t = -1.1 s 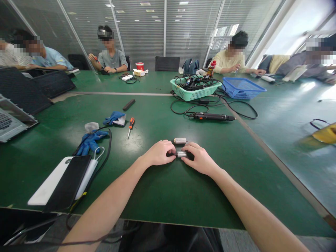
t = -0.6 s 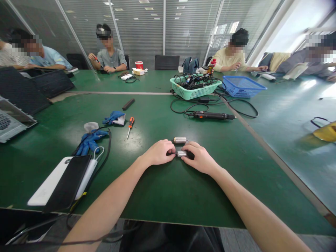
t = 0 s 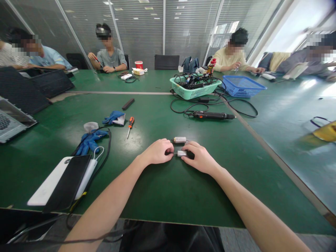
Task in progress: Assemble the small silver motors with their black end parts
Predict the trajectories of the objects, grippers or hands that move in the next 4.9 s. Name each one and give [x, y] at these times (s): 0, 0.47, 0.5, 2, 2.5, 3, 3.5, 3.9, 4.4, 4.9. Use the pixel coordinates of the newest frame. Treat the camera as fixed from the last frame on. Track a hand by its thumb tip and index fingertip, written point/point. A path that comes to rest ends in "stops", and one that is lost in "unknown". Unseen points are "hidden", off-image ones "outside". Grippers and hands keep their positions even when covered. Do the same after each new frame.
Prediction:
left hand: [172, 155]/[171, 154] [170, 155]/[170, 154] [170, 155]/[170, 154] [166, 145]/[166, 146] [168, 138]/[170, 137] stops
right hand: [185, 157]/[182, 152] [186, 157]/[184, 153] [186, 157]/[184, 153] [192, 143]/[190, 139] [181, 143]/[179, 136] stops

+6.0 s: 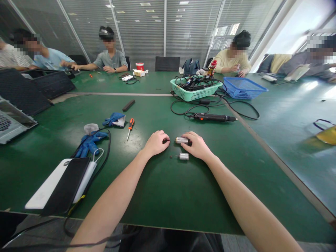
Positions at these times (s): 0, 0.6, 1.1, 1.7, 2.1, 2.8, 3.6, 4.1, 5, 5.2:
short silver motor: [184, 156] [184, 156] [184, 156] hidden hidden hidden hidden hidden [250, 155] [254, 157]
left hand: [169, 142]/[169, 142] [169, 142]/[169, 142] [163, 137]/[163, 138] [160, 136]/[159, 139] stops
right hand: [183, 144]/[181, 138] [183, 144]/[181, 137] [188, 141]/[186, 138] [170, 160]/[169, 157] [171, 158]/[170, 158] [175, 156]/[173, 155] [178, 155]/[177, 155] [228, 151]/[228, 149] [242, 154]/[243, 153] [245, 156]/[245, 155]

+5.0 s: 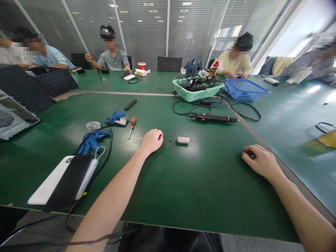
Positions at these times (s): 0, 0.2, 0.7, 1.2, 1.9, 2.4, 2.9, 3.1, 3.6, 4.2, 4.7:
short silver motor: [253, 155] [256, 158] [256, 160] [258, 160] [260, 162] [263, 163] [263, 163] [263, 163] [263, 163] hidden hidden
long silver motor: [183, 140] [183, 140] [183, 140] [183, 140] [183, 140] [183, 140] hidden hidden hidden [242, 147] [248, 149]
right hand: [244, 154]/[245, 153] [247, 157]/[247, 156] [247, 160]/[248, 159] [248, 161]/[249, 159] [252, 161]/[251, 160] [204, 144]/[200, 139] [168, 142]/[170, 141] [168, 141]/[170, 141] [187, 142]/[187, 142] [233, 148]/[234, 146] [239, 151]/[240, 148]

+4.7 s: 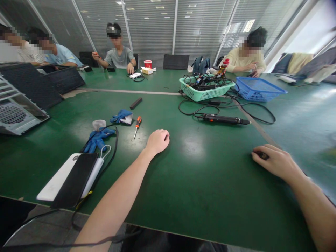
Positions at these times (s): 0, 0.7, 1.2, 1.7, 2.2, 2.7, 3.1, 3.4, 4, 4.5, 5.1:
short silver motor: hidden hidden hidden hidden hidden hidden hidden hidden [200, 156] [192, 158] [188, 158]
long silver motor: [263, 155] [266, 155] [265, 154] [265, 155] [272, 160] [234, 153] [179, 149] [177, 147] [180, 146] [185, 145] [186, 144]
small black end part: hidden hidden hidden hidden hidden hidden hidden hidden [192, 157] [185, 159] hidden
left hand: [167, 137]/[168, 138] [167, 137]/[169, 139] [167, 137]/[168, 139] [167, 137]/[168, 139] [167, 137]/[168, 139] [167, 137]/[169, 138] [168, 137]/[169, 138] [169, 139]/[174, 140] [175, 150]/[176, 146] [180, 149]/[181, 144] [182, 149]/[182, 143]
right hand: [253, 156]/[253, 153] [257, 154]/[258, 153] [256, 154]/[256, 152] [256, 155]/[256, 152] [267, 165]/[268, 157] [234, 159]/[234, 152] [180, 154]/[180, 149] [180, 154]/[178, 142] [196, 162]/[194, 155] [190, 162]/[189, 157] [187, 162]/[185, 157]

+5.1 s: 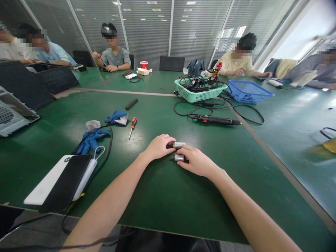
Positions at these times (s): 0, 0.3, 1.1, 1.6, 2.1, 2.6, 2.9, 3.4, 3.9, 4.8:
left hand: [176, 150]/[176, 143] [175, 150]/[176, 143] [175, 151]/[175, 142] [175, 151]/[176, 143] [173, 147]/[174, 142] [168, 144]/[169, 144] [170, 158]/[170, 155] [174, 162]/[174, 159] stops
right hand: [180, 162]/[178, 157] [180, 161]/[177, 155] [182, 159]/[181, 157] [182, 162]/[181, 158] [182, 161]/[185, 158] [183, 159]/[183, 156] stops

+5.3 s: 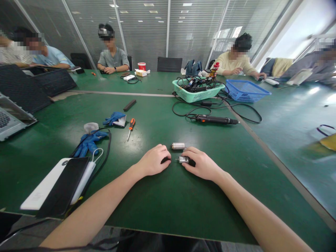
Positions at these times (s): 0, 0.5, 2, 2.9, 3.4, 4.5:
left hand: [170, 162]/[170, 161] [170, 163]/[170, 161] [165, 143]/[168, 143] [170, 144]/[172, 144] [171, 144]/[172, 144] [167, 144]/[167, 144]
right hand: [186, 164]/[181, 158] [186, 165]/[180, 156] [180, 149]/[178, 143] [181, 147]/[179, 141] stops

